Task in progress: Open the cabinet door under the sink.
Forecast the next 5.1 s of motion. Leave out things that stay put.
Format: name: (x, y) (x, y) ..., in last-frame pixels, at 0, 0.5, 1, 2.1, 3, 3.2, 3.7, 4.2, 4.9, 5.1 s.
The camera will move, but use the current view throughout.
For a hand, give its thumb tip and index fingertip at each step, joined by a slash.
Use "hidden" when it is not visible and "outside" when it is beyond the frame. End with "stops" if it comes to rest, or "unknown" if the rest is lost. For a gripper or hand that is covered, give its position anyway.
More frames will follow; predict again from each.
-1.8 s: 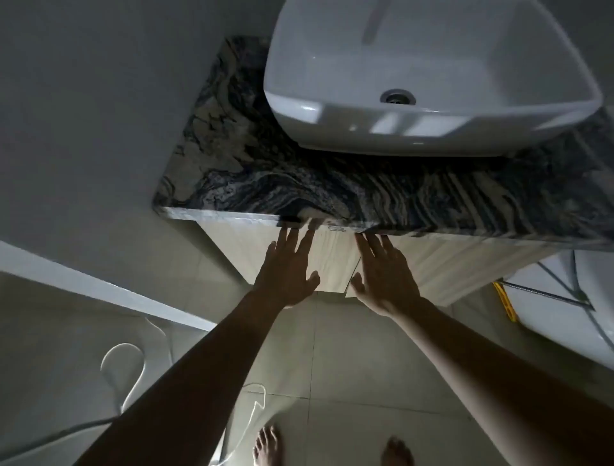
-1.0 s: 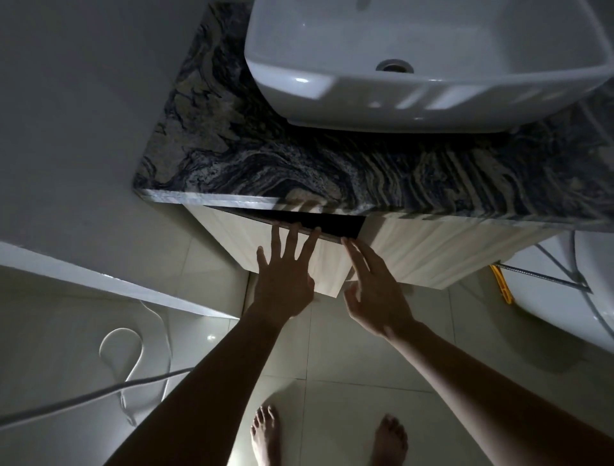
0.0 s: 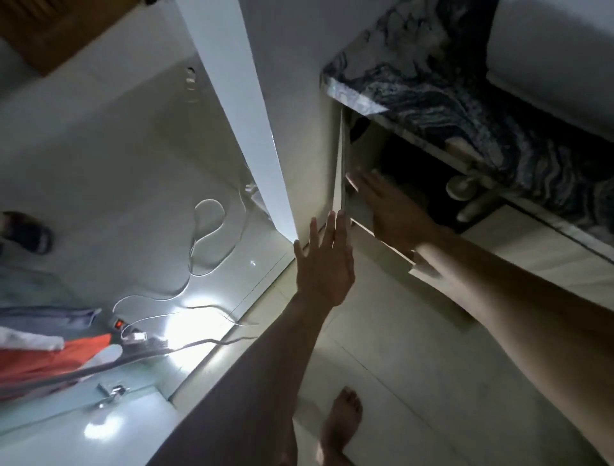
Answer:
light wood cabinet door: (340, 183) (305, 172) (292, 171) (302, 191) stops
light wood cabinet door: (537, 259) (537, 259) (537, 259) (556, 285) (559, 333) (563, 349) (556, 364) (582, 380) outside outside
left hand: (349, 246)/(341, 213) (264, 237)/(263, 192) (283, 199)/(285, 170) (502, 237)/(504, 207) (482, 345)/(502, 323) (489, 387)/(505, 369) outside outside outside (603, 322)/(593, 285)
right hand: (379, 213)/(356, 179) (318, 208)/(296, 163) (333, 206)/(321, 166) (522, 282)/(568, 247) (433, 325)/(474, 346) (447, 356)/(469, 359) (482, 435)/(495, 438) outside (593, 451)/(587, 432) outside

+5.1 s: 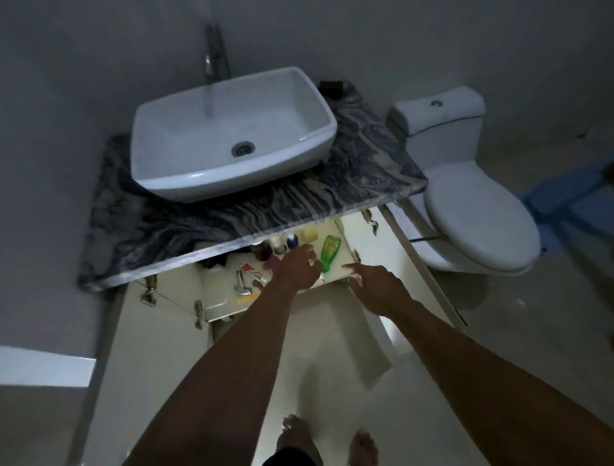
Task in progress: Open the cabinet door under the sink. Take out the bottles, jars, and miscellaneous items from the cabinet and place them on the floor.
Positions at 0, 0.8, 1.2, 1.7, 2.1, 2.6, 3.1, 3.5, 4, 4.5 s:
green dish soap bottle: (329, 253) (329, 253) (329, 253) (326, 255) (336, 259) (348, 288) (351, 300) (350, 305) (349, 304) (337, 308)
pale yellow square bottle: (309, 233) (309, 233) (309, 233) (310, 234) (316, 237) (333, 261) (331, 294) (334, 303) (334, 300) (329, 301)
left hand: (320, 262)/(309, 247) (311, 259)/(308, 246) (310, 238)/(300, 226) (310, 235)/(301, 218) (316, 237)/(310, 221) (335, 263)/(330, 246) (337, 293)/(332, 274) (335, 307)/(332, 291) (335, 308)/(331, 291) (303, 259)/(299, 254)
right hand: (350, 279)/(346, 268) (333, 267)/(326, 259) (334, 268)/(323, 255) (328, 272)/(319, 258) (333, 263)/(339, 251) (346, 280)/(352, 270) (350, 294)/(355, 284) (350, 303)/(355, 289) (350, 308)/(354, 292) (322, 275)/(321, 264)

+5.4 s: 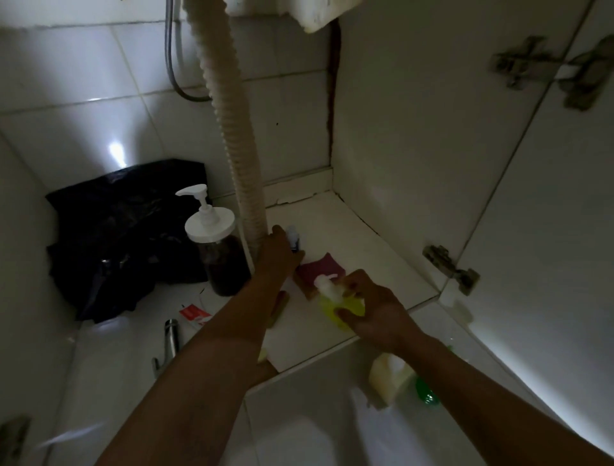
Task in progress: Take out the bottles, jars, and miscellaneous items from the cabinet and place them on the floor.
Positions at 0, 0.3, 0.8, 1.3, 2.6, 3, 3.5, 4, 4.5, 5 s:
small dark blue bottle: (292, 240) (293, 239) (361, 365) (338, 398) (341, 404) stops
small yellow-green pump bottle: (341, 306) (366, 315) (392, 401) (368, 401) stops
purple and yellow sponge: (278, 306) (278, 306) (278, 306) (278, 306) (271, 307) (273, 304) (338, 320) (404, 455) outside (391, 450)
purple and yellow sponge: (319, 272) (319, 272) (319, 272) (319, 272) (310, 281) (316, 283) (383, 317) (451, 449) (442, 440) (459, 446)
left hand: (301, 250)/(282, 236) (302, 238)/(285, 228) (370, 379)/(355, 363) (350, 412)/(332, 391) (288, 303)/(273, 272) (256, 319)/(271, 283) (345, 345)/(332, 306) outside/(388, 448) (386, 464)/(400, 437) (315, 324)/(322, 317)
right hand: (336, 311)/(344, 283) (357, 313)/(374, 286) (384, 404)/(398, 373) (369, 411)/(372, 393) (320, 301)/(311, 259) (323, 305)/(325, 265) (373, 328)/(386, 296) (448, 465)/(458, 422) (432, 438)/(443, 418) (396, 370)/(389, 357)

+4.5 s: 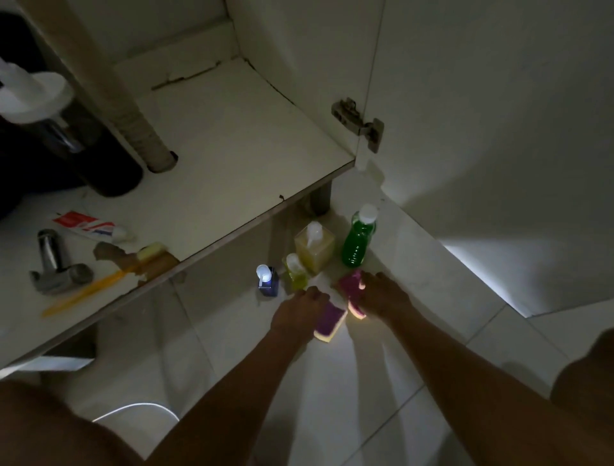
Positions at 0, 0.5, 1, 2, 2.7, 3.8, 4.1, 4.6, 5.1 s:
purple and yellow sponge: (327, 321) (316, 311) stops
dark jar with white pump lid: (69, 136) (69, 136) (69, 136) (66, 147) (369, 217) (422, 287) stops
red and white toothpaste tube: (90, 227) (90, 227) (90, 227) (90, 227) (90, 227) (90, 227) (90, 227) (90, 227) (107, 229)
left hand: (310, 319)/(323, 297) (194, 202)/(202, 193) (48, 139)/outside (108, 172)/(60, 143) (377, 260)/(360, 194) (388, 302)/(396, 273) (309, 236)/(331, 225) (63, 195)/(70, 178) (109, 242)/(114, 210)
right hand: (345, 291)/(361, 275) (296, 236)/(291, 226) outside (24, 141)/(29, 78) (359, 213)/(395, 165) (417, 341)/(437, 337) (345, 311)/(351, 311) (140, 202)/(148, 201) (130, 272)/(136, 257)

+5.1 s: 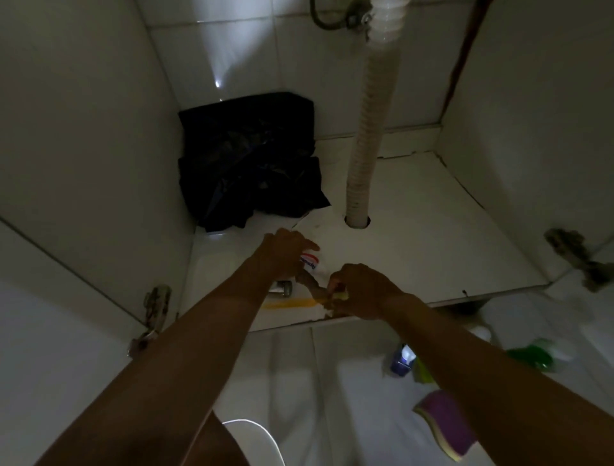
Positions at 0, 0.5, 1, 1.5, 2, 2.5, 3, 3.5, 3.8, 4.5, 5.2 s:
red and white toothpaste tube: (309, 260) (336, 228) (371, 396) (376, 431) (373, 412) stops
yellow toothbrush: (302, 303) (354, 282) (450, 425) (404, 428) (402, 411) stops
chrome bidet sprayer head: (279, 288) (279, 288) (279, 288) (279, 288) (279, 288) (267, 276) (288, 271) (368, 280) (465, 381) outside outside
clear plastic container: (216, 259) (216, 259) (216, 259) (216, 259) (216, 259) (216, 259) (211, 283) (230, 283) (378, 374) outside outside
left hand: (306, 270)/(315, 246) (329, 226)/(328, 227) (372, 375)/(372, 370) (367, 408)/(362, 400) (354, 360)/(361, 354) (226, 257)/(204, 234) (234, 272)/(209, 222) (259, 256)/(256, 255) (360, 308)/(362, 298) (444, 463)/(452, 457) (447, 393)/(457, 389)
right hand: (327, 306)/(330, 294) (369, 270)/(368, 259) (425, 383)/(429, 387) (394, 397)/(396, 393) (381, 352)/(377, 345) (261, 297)/(280, 269) (292, 290)/(298, 276) (376, 304)/(379, 289) (483, 408)/(488, 408) outside (497, 411)/(502, 420)

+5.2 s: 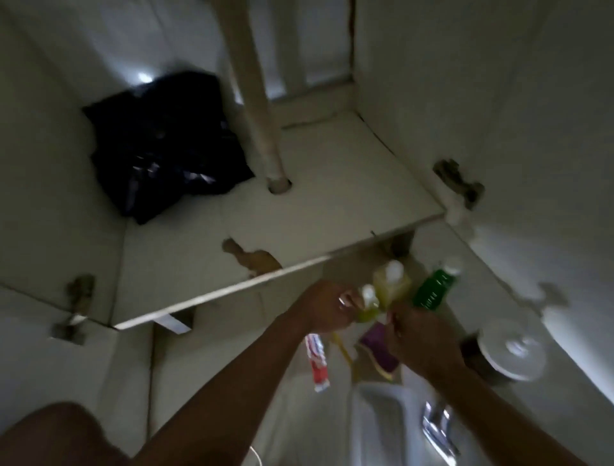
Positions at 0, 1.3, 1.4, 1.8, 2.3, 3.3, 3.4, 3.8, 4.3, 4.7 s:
black plastic bag: (165, 142) (171, 137) (173, 138) (163, 131) (167, 153) (223, 430) (221, 439) (207, 419) (204, 420) (209, 424)
left hand: (348, 313)/(359, 309) (160, 175)/(158, 170) (157, 177)/(158, 167) (167, 197)/(174, 182) (53, 58)/(43, 68) (195, 394)/(194, 391) (199, 399)/(195, 399) (177, 403)/(162, 399) (197, 409)/(173, 383) (175, 365)/(161, 348)
right hand: (388, 319)/(395, 325) (158, 153)/(184, 160) (154, 150)/(180, 156) (168, 155)/(178, 159) (180, 163)/(189, 153) (247, 424)/(246, 435) (241, 435)/(243, 442) (221, 424)/(257, 389) (220, 447)/(221, 433) (251, 373)/(264, 379)

